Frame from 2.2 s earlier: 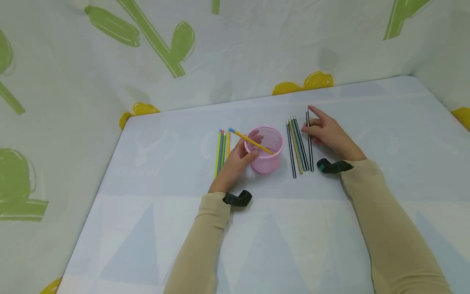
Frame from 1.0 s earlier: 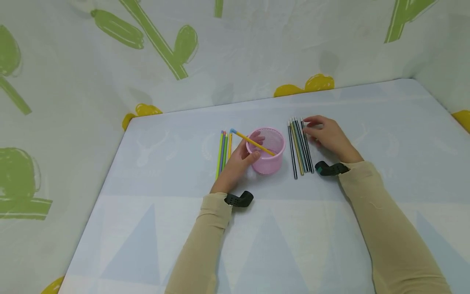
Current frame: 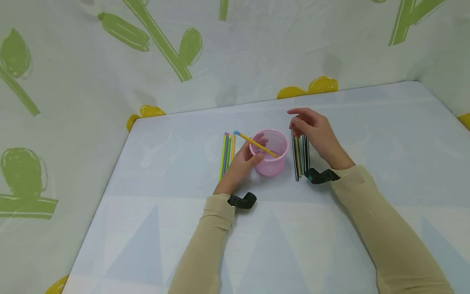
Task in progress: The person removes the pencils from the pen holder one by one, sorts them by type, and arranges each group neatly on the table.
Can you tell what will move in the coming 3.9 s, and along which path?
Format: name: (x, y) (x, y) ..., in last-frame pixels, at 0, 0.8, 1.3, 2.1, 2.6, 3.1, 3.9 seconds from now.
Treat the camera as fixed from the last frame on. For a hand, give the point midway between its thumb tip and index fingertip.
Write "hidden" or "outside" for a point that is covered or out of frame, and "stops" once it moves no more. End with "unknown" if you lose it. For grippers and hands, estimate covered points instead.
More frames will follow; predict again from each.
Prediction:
right hand: (290, 116) (262, 138) (257, 150) (264, 155) (266, 150) (265, 148) (262, 154)

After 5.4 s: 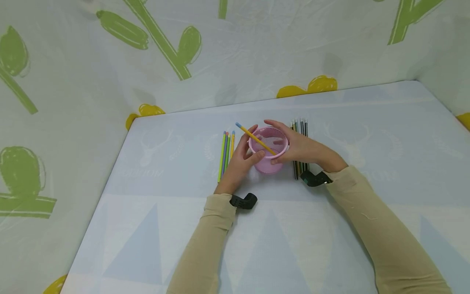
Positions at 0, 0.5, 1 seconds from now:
yellow pencil with blue eraser: (256, 140) (252, 143) (231, 137)
left hand: (259, 139) (253, 140) (224, 129)

